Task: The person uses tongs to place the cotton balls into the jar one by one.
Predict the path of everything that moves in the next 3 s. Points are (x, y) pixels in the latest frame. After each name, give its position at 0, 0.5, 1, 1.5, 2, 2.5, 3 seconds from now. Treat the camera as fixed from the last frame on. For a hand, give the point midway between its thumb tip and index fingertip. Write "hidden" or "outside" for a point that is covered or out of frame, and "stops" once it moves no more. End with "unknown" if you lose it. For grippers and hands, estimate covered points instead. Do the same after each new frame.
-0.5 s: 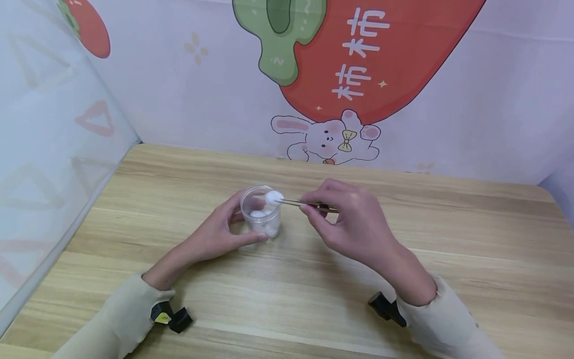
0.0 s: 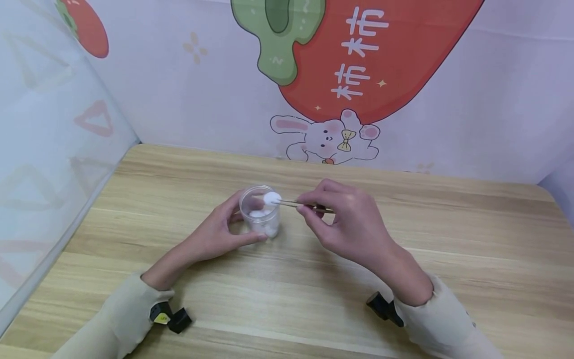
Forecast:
metal tweezers: (307, 206) (305, 207) (302, 207) (317, 208) (336, 215) (330, 237) (331, 246)
right hand: (297, 210) (296, 211) (293, 211) (307, 210) (329, 216) (331, 225) (334, 216)

